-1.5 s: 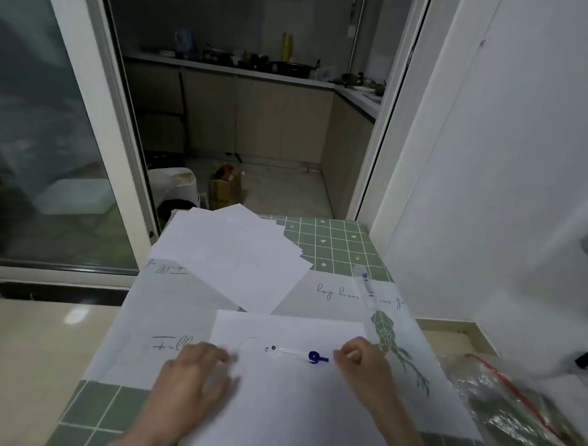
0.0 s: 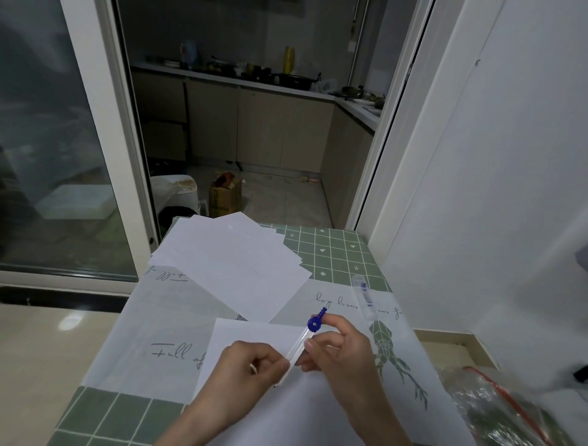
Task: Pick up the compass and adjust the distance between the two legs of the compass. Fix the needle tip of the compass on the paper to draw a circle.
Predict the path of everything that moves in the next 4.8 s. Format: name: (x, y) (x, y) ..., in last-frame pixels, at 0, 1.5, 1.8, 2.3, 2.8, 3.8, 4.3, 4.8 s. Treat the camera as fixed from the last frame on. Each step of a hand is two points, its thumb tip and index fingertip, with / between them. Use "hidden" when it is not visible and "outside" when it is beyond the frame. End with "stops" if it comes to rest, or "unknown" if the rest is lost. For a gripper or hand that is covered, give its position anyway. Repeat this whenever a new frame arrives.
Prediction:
white drawing compass with blue hinge: (301, 342) (320, 372) (282, 378) (275, 381) (272, 374) (270, 372) (275, 372) (280, 376)
left hand: (286, 361)/(281, 385) (232, 388)/(235, 385) (233, 391)/(231, 374) (231, 403)/(229, 375) (231, 403)/(229, 375) (230, 403)/(229, 376) (234, 396)/(229, 376) (230, 402)/(229, 377)
right hand: (305, 342)/(306, 321) (336, 355)/(332, 362) (289, 354)/(287, 361) (280, 354)/(277, 361) (282, 346)/(280, 349) (284, 339)/(276, 346) (292, 336)/(282, 338) (296, 390)/(292, 384)

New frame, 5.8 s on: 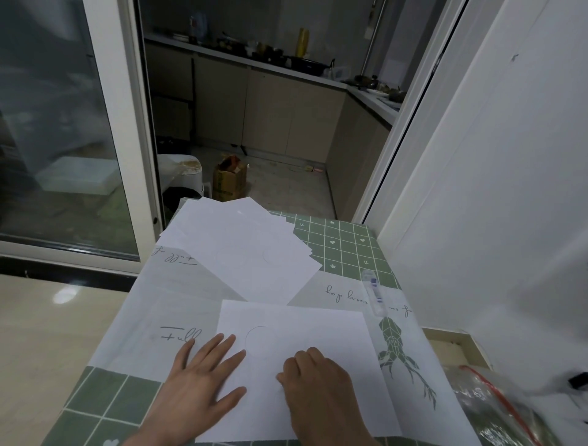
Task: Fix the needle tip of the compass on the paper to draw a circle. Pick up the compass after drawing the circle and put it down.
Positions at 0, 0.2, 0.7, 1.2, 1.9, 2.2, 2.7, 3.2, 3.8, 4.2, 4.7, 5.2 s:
white drawing compass with blue hinge: hidden hidden (270, 391) (281, 371) (267, 375) (264, 380) (281, 395) (297, 380) (280, 389) (274, 394) (296, 390) (314, 345)
left hand: (247, 385)/(240, 364) (242, 393)/(239, 364) (242, 392)/(240, 363) (242, 392)/(240, 362) (241, 392)/(240, 362) (241, 393)/(240, 363) (242, 391)/(240, 362) (242, 392)/(240, 363) (242, 391)/(240, 362) (242, 391)/(240, 360) (244, 392)/(242, 365) (250, 372)/(254, 335)
right hand: (284, 400)/(304, 394) (273, 395)/(299, 392) (266, 380)/(289, 380) (281, 360)/(298, 367) (266, 371)/(281, 377) (265, 390)/(284, 389) (283, 399)/(300, 395) (318, 391)/(311, 387) (286, 400)/(296, 394) (278, 413)/(298, 401) (301, 411)/(317, 399) (345, 341)/(346, 360)

